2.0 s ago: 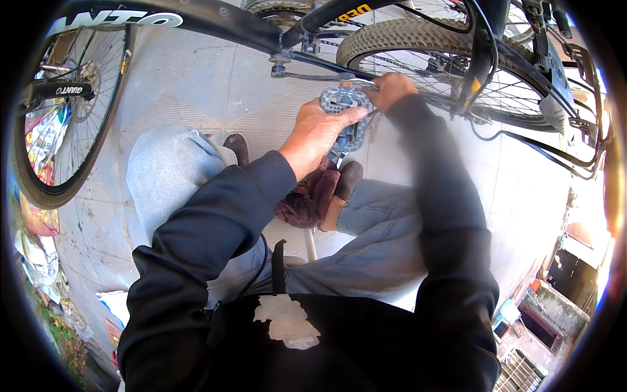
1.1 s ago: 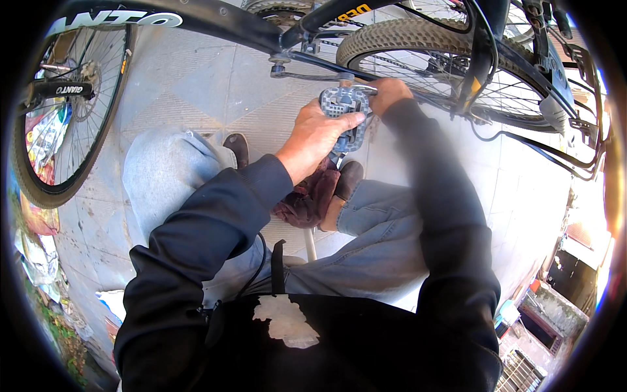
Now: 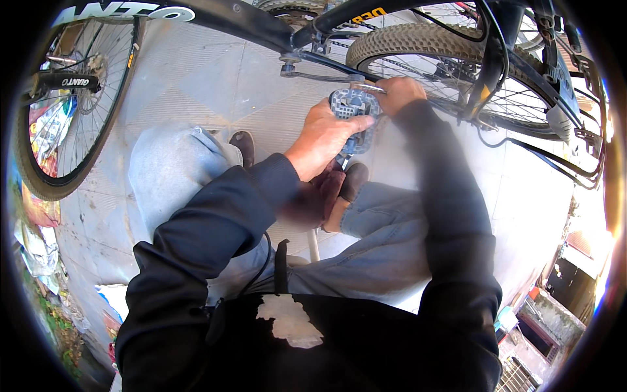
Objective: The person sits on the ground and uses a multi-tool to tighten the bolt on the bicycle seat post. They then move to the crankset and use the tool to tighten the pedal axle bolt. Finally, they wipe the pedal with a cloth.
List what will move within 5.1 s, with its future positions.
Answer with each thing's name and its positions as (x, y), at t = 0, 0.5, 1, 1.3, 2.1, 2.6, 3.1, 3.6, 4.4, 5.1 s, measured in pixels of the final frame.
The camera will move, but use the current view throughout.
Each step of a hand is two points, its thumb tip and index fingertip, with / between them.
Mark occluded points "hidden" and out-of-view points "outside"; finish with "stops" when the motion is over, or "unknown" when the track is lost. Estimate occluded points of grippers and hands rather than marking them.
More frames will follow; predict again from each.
grey plastic bicycle pedal: (354, 117) (351, 108) (351, 104) (351, 102) (354, 110) (354, 117) (346, 117) stops
flat metal multi-tool wrench: (373, 88) (373, 86) (376, 87) (373, 87) (371, 89) (367, 91) (359, 86) (356, 83) (370, 91) (365, 90)
left hand: (370, 121)/(366, 109) (365, 119)/(358, 108) (373, 117)/(349, 110) (366, 117)/(353, 108) (371, 118)/(364, 109) (374, 119)/(365, 110) (367, 114)/(358, 104) (365, 115)/(357, 103) (352, 113)/(343, 121) (361, 113)/(358, 114)

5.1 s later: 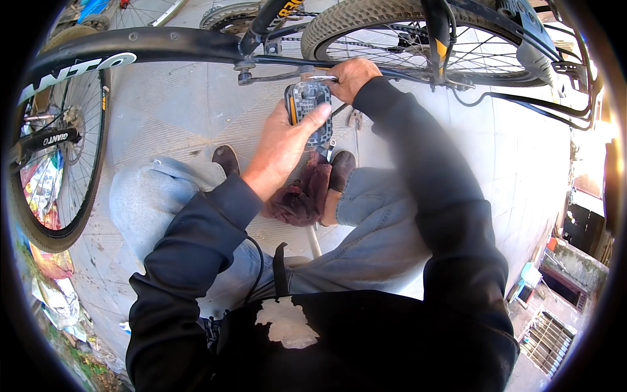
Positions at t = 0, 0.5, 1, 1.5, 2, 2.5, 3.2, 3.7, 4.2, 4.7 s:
flat metal multi-tool wrench: (326, 77) (325, 76) (323, 76) (334, 75) (336, 73) (336, 75) (335, 73) (333, 75) (343, 64) (340, 73)
left hand: (319, 102)/(320, 104) (323, 115)/(321, 106) (323, 115)/(318, 106) (325, 116)/(321, 107) (324, 115)/(320, 108) (326, 116)/(324, 111) (326, 116)/(324, 109) (326, 115)/(323, 109) (326, 116)/(324, 109) (323, 110)/(322, 109)
right hand: (325, 84)/(326, 77) (324, 83)/(331, 78) (332, 81)/(333, 79) (327, 85)/(340, 78) (336, 85)/(342, 76) (339, 89)/(349, 84) (340, 81)/(347, 72) (340, 81)/(348, 73) (345, 72)/(354, 65) (346, 83)/(352, 73)

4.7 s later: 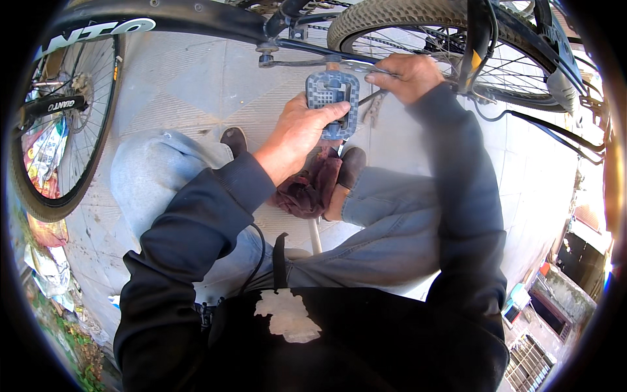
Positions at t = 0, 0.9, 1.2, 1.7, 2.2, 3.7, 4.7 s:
flat metal multi-tool wrench: (366, 69) (369, 67) (370, 62) (365, 58) (345, 55) (362, 44) (369, 54)
left hand: (345, 103)/(344, 102) (347, 105)/(346, 103) (350, 104)/(332, 87) (344, 90)/(321, 92) (355, 101)/(322, 98) (325, 76)/(319, 78) (310, 56)/(310, 55)
right hand: (371, 80)/(378, 70) (372, 79)/(382, 75) (372, 75)/(379, 70) (374, 69)/(378, 63) (360, 62)/(361, 54) (381, 51)/(385, 44) (379, 62)/(385, 56)

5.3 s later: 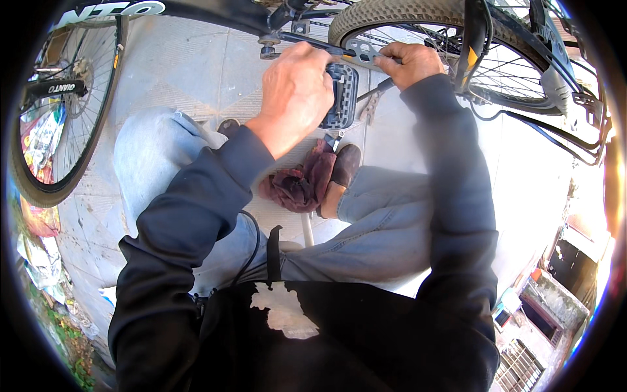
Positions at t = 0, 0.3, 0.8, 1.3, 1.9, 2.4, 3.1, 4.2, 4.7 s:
grey plastic bicycle pedal: (337, 96) (337, 96) (334, 95) (334, 94) (330, 97) (330, 96) (335, 93) (340, 79) (339, 86)
flat metal multi-tool wrench: (366, 54) (367, 54) (366, 55) (362, 60) (354, 65) (350, 62) (359, 66) hidden (355, 63)
left hand: (319, 66)/(331, 59) (308, 67)/(325, 52) (328, 79)/(309, 68) (353, 97)/(329, 83) (331, 92)/(333, 88) (338, 85)/(338, 84) (349, 97)/(341, 80) (363, 96)/(341, 84) (347, 99)/(332, 87)
right hand: (377, 59)/(382, 55) (378, 58)/(382, 55) (378, 65)/(377, 58) (378, 70)/(375, 59) (358, 74)/(356, 64) (358, 72)/(351, 59) (357, 75)/(364, 69) (362, 73)/(368, 68) (356, 69)/(366, 66)

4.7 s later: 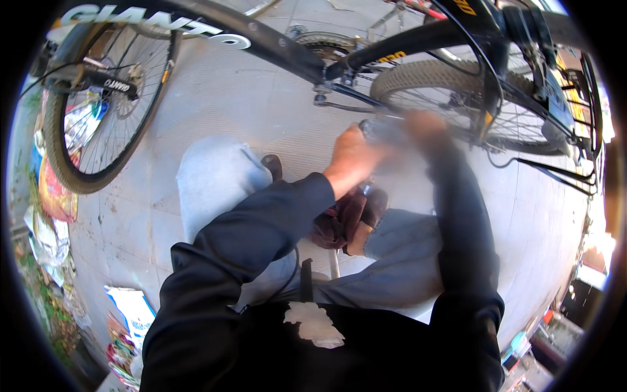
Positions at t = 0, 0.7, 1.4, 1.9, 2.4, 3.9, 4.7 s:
flat metal multi-tool wrench: (394, 117) (400, 121) (396, 112) (400, 116) (423, 127) (404, 123) (399, 121)
left hand: (387, 149)/(374, 138) (385, 145)/(383, 141) (363, 126)/(361, 136) (367, 133)/(362, 143) (396, 145)/(370, 135) (397, 147)/(378, 136) (397, 152)/(390, 141)
right hand: (395, 122)/(403, 120) (398, 130)/(403, 126) (397, 125)/(404, 119) (403, 128)/(405, 132) (427, 141)/(427, 149) (403, 129)/(401, 121) (403, 129)/(405, 124)

